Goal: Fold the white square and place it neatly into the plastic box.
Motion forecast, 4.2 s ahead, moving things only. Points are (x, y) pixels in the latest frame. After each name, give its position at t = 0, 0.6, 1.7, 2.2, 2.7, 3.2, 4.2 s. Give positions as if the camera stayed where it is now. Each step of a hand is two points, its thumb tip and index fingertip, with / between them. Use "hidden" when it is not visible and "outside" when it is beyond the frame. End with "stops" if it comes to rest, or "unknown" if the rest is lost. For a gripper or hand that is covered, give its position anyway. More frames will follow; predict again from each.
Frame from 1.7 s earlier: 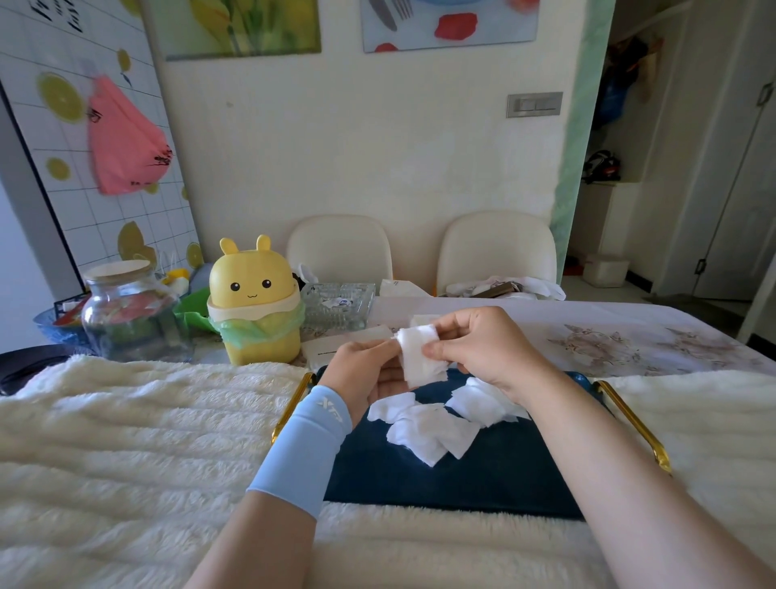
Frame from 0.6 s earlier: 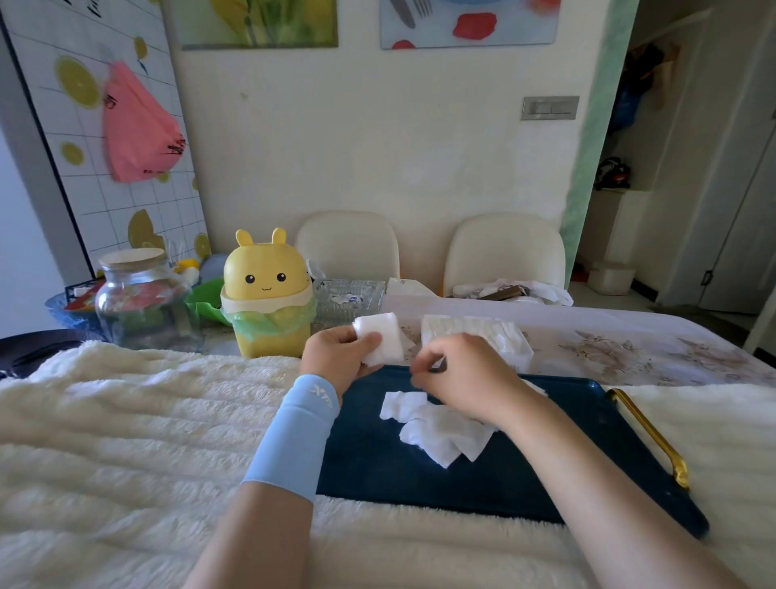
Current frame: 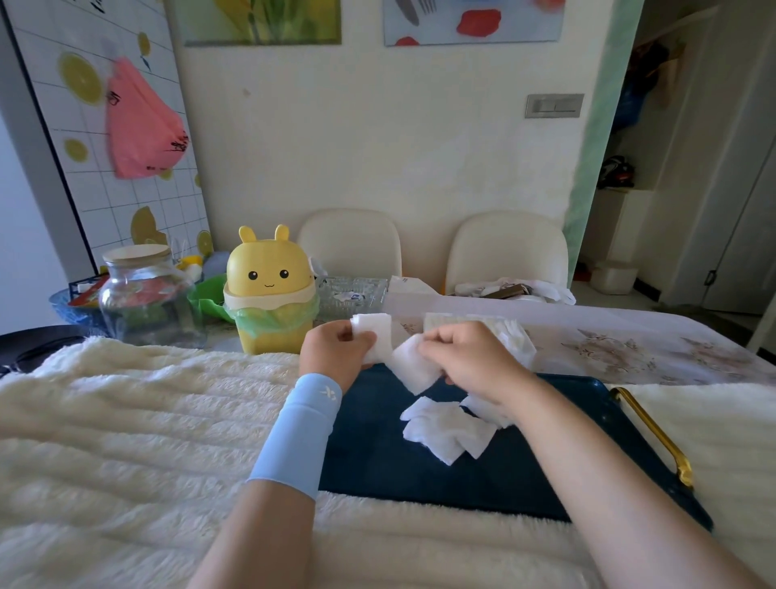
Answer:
stack of white cotton pads: (372, 338) (424, 358) (397, 346) (398, 345) (431, 365) (435, 361) (405, 354)
white cotton pad: (413, 363) (441, 360) hidden hidden hidden hidden hidden
white cotton pad: (421, 410) (421, 410) (424, 410) (431, 353) (443, 362) hidden hidden
white cotton pad: hidden hidden hidden (440, 425) (440, 425) (440, 425) (452, 365)
left hand: (370, 334)/(370, 342) (422, 344)/(426, 352) (402, 358)/(395, 342) (401, 344)/(402, 348) (430, 351)/(437, 362) (431, 362)/(439, 357) (402, 350)/(403, 354)
right hand: (422, 345)/(414, 357) (433, 339)/(430, 331) (444, 406)/(417, 393) (448, 347)/(436, 352) (446, 349)/(435, 315) (434, 347)/(441, 314) (452, 337)/(442, 349)

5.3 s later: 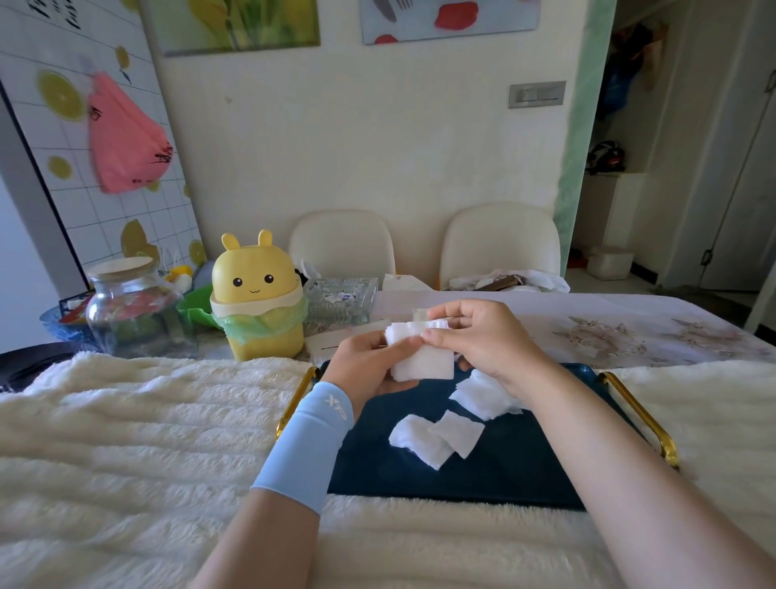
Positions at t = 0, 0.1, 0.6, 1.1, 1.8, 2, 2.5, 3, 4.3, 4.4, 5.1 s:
stack of white cotton pads: (420, 351) (417, 348) (422, 345) (419, 347) (425, 350) (424, 350) (441, 350) (511, 270) (500, 314) (496, 317) hidden
left hand: (417, 337)/(414, 338) (410, 336)/(410, 337) (400, 329)/(415, 336) (402, 327)/(415, 337) (405, 329)/(417, 340) (408, 318)/(425, 337) (432, 348)/(422, 321) (499, 284)/(482, 263) (488, 331)/(476, 335) (486, 329)/(479, 329) (485, 331)/(484, 328)
right hand: (424, 335)/(426, 318) (425, 340)/(428, 317) (421, 337)/(424, 323) (416, 334)/(436, 333) (422, 333)/(437, 327) (420, 332)/(434, 323) (442, 349)/(432, 338) (507, 273)/(508, 270) (495, 330)/(522, 319) (497, 339)/(518, 321) (495, 333)/(498, 329)

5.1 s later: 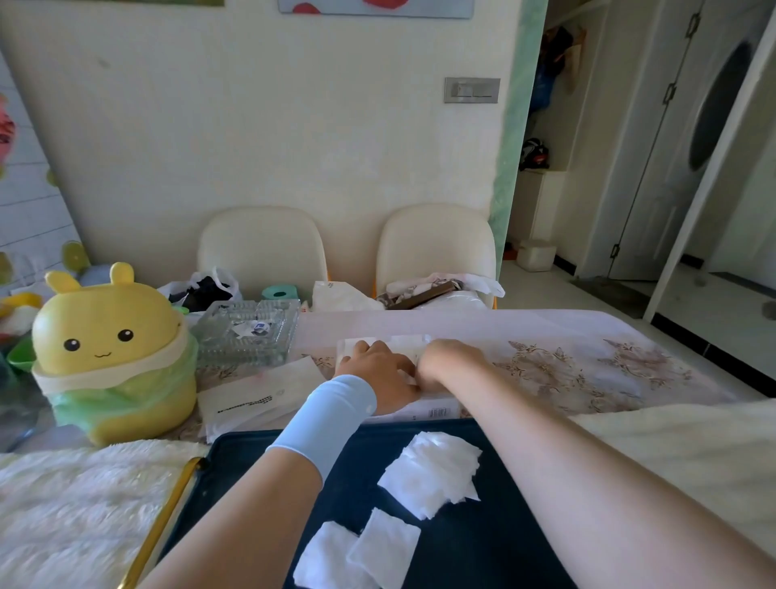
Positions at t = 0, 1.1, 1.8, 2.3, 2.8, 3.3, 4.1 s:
stack of white cotton pads: (327, 559) (327, 559) (327, 559) (342, 570) (340, 480) (353, 460) (366, 441)
white cotton pad: (384, 548) (384, 548) (384, 548) (375, 540) (385, 447) (365, 451) hidden
left hand: (422, 384)/(420, 375) (393, 393)/(397, 367) (366, 473)/(371, 476) (345, 576)/(357, 539) (345, 485)/(346, 450) (346, 446)/(354, 442) (356, 451)/(369, 438)
right hand: (432, 379)/(437, 370) (408, 369)/(415, 344) (398, 497)/(369, 507) (377, 541)/(366, 541) (378, 459)/(373, 450) (346, 462)/(367, 457) (352, 435)/(370, 435)

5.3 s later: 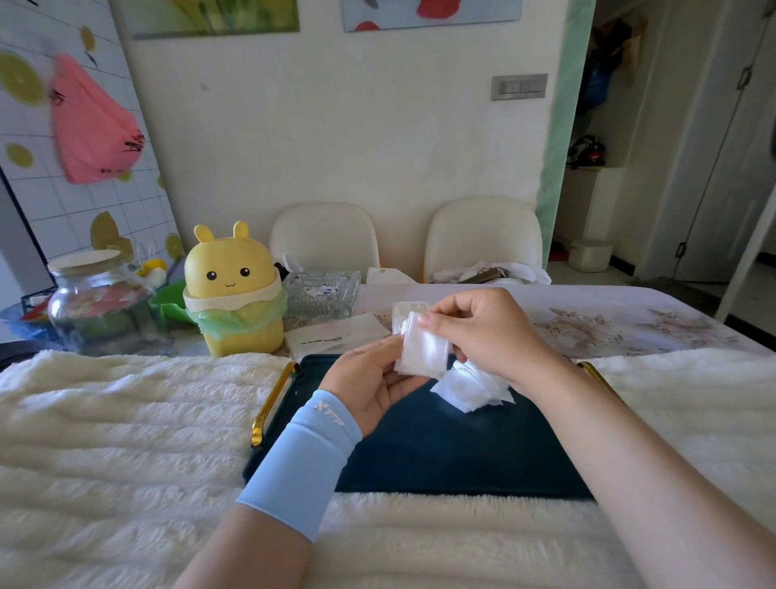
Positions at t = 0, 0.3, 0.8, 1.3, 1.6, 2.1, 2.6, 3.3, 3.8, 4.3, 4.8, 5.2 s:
stack of white cotton pads: (423, 346) (424, 348) (433, 314) (435, 328) (427, 323) (431, 316) (456, 320) (421, 320) (415, 320) (455, 326) (439, 324) (433, 328)
white cotton pad: hidden hidden (488, 369) (483, 366) (473, 339) (457, 304) (456, 317) hidden hidden hidden hidden hidden
white cotton pad: hidden hidden hidden hidden hidden hidden (472, 369) (462, 375) (459, 353) (459, 325) hidden hidden
left hand: (411, 339)/(427, 341) (410, 329)/(429, 336) (430, 322)/(432, 308) (430, 323)/(430, 322) (420, 317)/(422, 317) (432, 313)/(434, 310) (436, 303)/(451, 311) (417, 320)/(415, 319) (408, 319)/(408, 318) (439, 318)/(447, 323) (438, 331)/(435, 325) (431, 333)/(426, 324)
right hand: (419, 316)/(422, 324) (419, 322)/(424, 327) (482, 309)/(475, 305) (476, 361)/(477, 368) (478, 327)/(478, 331) (465, 301)/(459, 302) (461, 307)/(466, 309) (456, 392)/(443, 370) (456, 335)/(484, 358) (458, 313)/(458, 311) (478, 324)/(479, 328) (482, 360)/(473, 359)

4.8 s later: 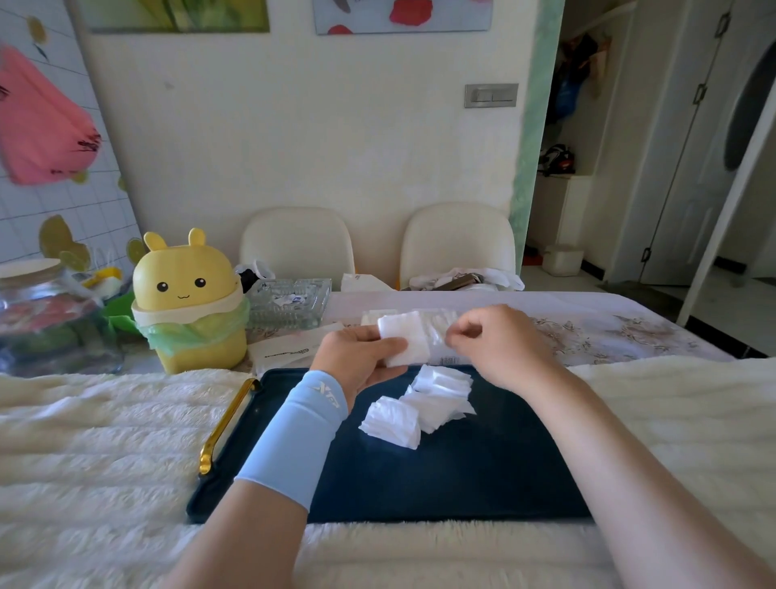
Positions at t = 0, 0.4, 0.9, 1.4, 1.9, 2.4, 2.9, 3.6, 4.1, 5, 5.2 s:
stack of white cotton pads: (404, 338) (397, 341) (382, 335) (385, 334) (419, 338) (415, 340) (407, 335) (426, 341) (453, 296) (460, 285) (460, 282)
white cotton pad: (441, 381) (443, 383) (440, 356) (434, 328) (435, 339) (420, 336) (439, 312) (431, 338) hidden hidden hidden
white cotton pad: hidden hidden hidden (448, 350) (450, 362) (475, 410) stops
left hand: (404, 344)/(401, 337) (397, 346)/(393, 336) (378, 339)/(378, 331) (381, 333)/(383, 331) (421, 328)/(420, 335) (410, 336)/(408, 338) (396, 326)/(400, 332) (422, 348)/(422, 335) (443, 302)/(430, 266) (458, 301)/(440, 320) (451, 315)/(432, 312)
right hand: (444, 336)/(445, 340) (450, 372)/(441, 372) (436, 341)/(432, 332) (436, 312)/(433, 309) (421, 320)/(428, 315) (418, 335)/(425, 316) (444, 300)/(446, 310) (432, 331)/(431, 313) (447, 295)/(452, 292) (466, 278)/(463, 296) (465, 276)/(463, 294)

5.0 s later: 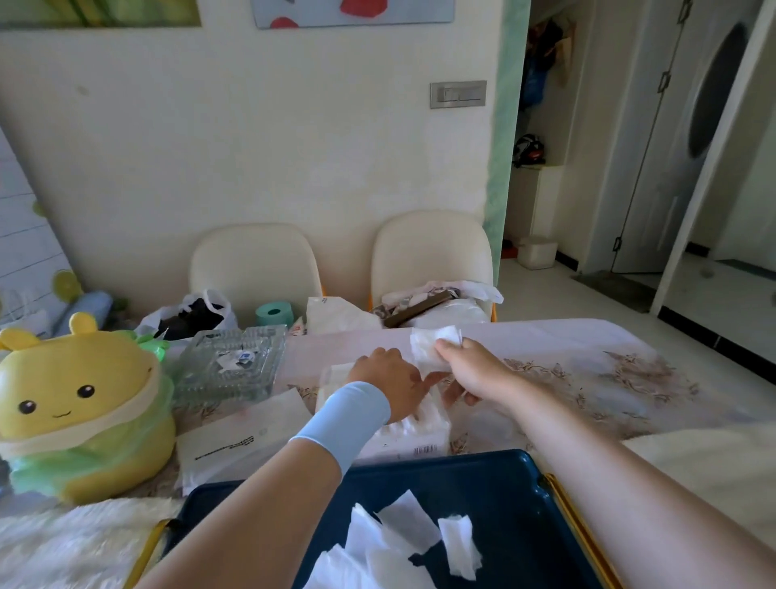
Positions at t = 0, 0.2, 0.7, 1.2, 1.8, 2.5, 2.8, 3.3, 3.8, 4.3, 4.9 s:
stack of white cotton pads: (434, 346) (433, 343) (426, 357) (418, 375) hidden hidden hidden hidden hidden hidden hidden
white cotton pad: (460, 545) (460, 545) (460, 545) (460, 545) (460, 545) (460, 545) (460, 545) (460, 545) (460, 546) (409, 477) (366, 470)
left hand: (432, 370)/(413, 386) (425, 383)/(403, 375) (423, 383)/(388, 369) (413, 396)/(399, 389) (400, 399)/(394, 384) (395, 416)/(377, 377) (382, 406)/(379, 368) (372, 405)/(368, 374) (403, 471)/(415, 473) (406, 475)/(406, 448) (365, 473)/(364, 462)
right hand: (440, 339)/(438, 357) (439, 338)/(438, 355) (425, 357)/(446, 367) (418, 392)/(436, 389) (413, 379)/(419, 361) (425, 339)/(434, 359) (385, 395)/(401, 365) (383, 388)/(387, 358) (448, 539)/(485, 525) (413, 488)/(410, 484) (402, 493)/(388, 494)

